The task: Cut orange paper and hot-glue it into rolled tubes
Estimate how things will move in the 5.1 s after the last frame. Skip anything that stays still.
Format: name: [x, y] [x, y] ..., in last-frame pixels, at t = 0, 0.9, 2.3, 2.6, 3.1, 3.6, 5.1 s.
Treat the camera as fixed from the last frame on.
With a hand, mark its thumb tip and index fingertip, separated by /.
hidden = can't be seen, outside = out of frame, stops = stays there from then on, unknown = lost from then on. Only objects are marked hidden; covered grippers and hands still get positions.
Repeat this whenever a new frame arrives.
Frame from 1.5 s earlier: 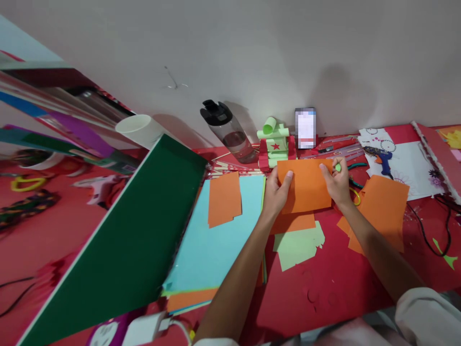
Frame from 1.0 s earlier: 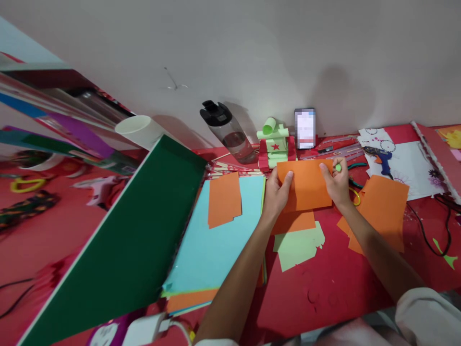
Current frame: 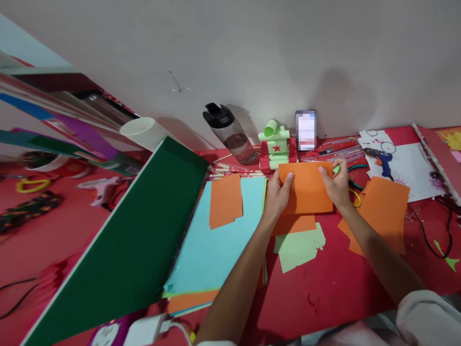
orange paper sheet: [306, 187] [306, 188] [295, 219] [293, 220] stops
light green pen: [336, 169] [337, 169] [315, 186] [325, 183] [320, 196] stops
left hand: [293, 172]/[294, 170] [294, 173]/[293, 171] [282, 213]/[298, 206] [292, 216]/[301, 211] stops
right hand: [321, 167]/[333, 167] [322, 167]/[333, 168] [309, 201]/[306, 199] [312, 194]/[308, 188] [313, 197]/[308, 196] stops

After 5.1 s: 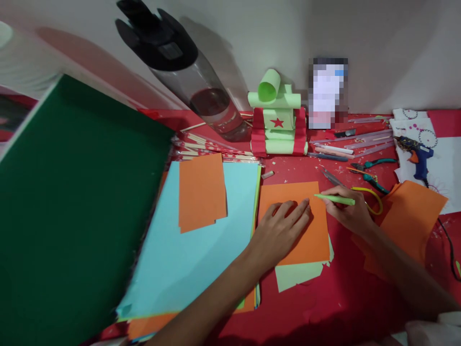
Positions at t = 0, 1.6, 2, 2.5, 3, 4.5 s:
orange paper sheet: [294, 224] [303, 239] [303, 238] [303, 232] [302, 230] [303, 218]
light green pen: [336, 199] [330, 191] [331, 191] [334, 187] [329, 189] [345, 181]
right hand: [327, 200]/[321, 197] [322, 205]/[324, 201] [320, 206]/[325, 201] [323, 202]/[327, 196] [323, 201]/[324, 198] [327, 194]/[338, 184]

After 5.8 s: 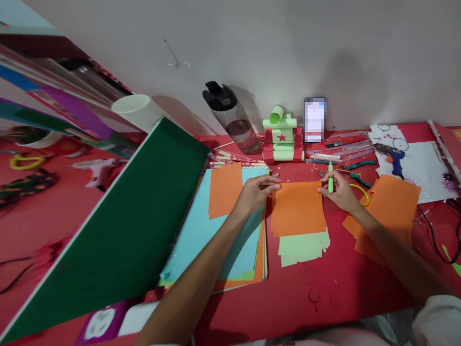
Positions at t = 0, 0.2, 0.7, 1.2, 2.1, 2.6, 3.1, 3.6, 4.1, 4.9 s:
right hand: [318, 189]/[325, 182] [319, 188]/[325, 183] [319, 187]/[327, 183] [320, 186]/[328, 181] [321, 185]/[329, 180] stops

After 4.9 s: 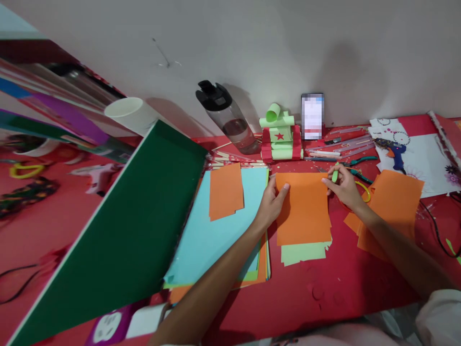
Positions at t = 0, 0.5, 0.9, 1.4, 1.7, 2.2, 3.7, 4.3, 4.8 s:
orange paper sheet: [303, 208] [303, 208] [303, 208] [304, 208] [304, 208] [304, 209] [303, 217] stops
light green pen: [335, 174] [335, 175] [335, 174] [336, 173] [336, 173] [335, 173] [327, 184] stops
left hand: [290, 182]/[291, 176] [290, 182]/[290, 176] [290, 183]/[292, 180] [290, 182]/[293, 179] [291, 183]/[293, 176] [290, 182]/[288, 179] [282, 198]/[292, 194] stops
right hand: [321, 180]/[330, 175] [321, 181]/[331, 175] [321, 180]/[331, 176] [321, 181]/[330, 176] [322, 180]/[331, 176] [322, 181]/[330, 177] [319, 186]/[318, 184] stops

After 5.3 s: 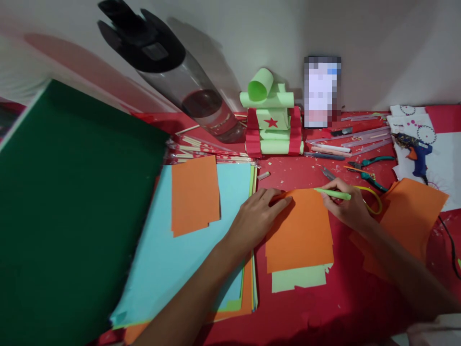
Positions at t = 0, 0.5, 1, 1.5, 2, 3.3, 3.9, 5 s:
orange paper sheet: [300, 230] [300, 230] [300, 228] [304, 225] [307, 232] [299, 218] [300, 222] [300, 232]
light green pen: [333, 193] [333, 193] [338, 190] [339, 182] [333, 186] stops
left hand: [278, 205]/[288, 199] [279, 205]/[289, 199] [279, 205]/[289, 199] [275, 195]/[285, 188] [285, 201]/[289, 196] [275, 191]/[269, 194] [276, 189]/[264, 204] [281, 199]/[273, 212]
right hand: [324, 195]/[325, 194] [324, 195]/[325, 194] [327, 190]/[325, 187] [323, 190]/[326, 180] [324, 196]/[328, 185] [326, 192]/[330, 183] [325, 194]/[328, 183] [323, 196]/[327, 187]

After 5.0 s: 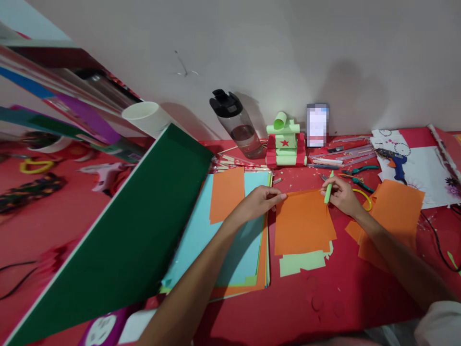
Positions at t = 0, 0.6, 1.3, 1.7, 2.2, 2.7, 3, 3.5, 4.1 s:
left hand: [288, 195]/[282, 208] [284, 189]/[278, 199] [282, 186]/[280, 193] [287, 192]/[277, 196] [287, 190]/[280, 199] [286, 188]/[278, 202] [286, 189]/[286, 187] [285, 187]/[288, 183] [286, 188]/[282, 195]
right hand: [321, 194]/[324, 188] [322, 192]/[325, 186] [320, 192]/[327, 184] [322, 188]/[331, 181] stops

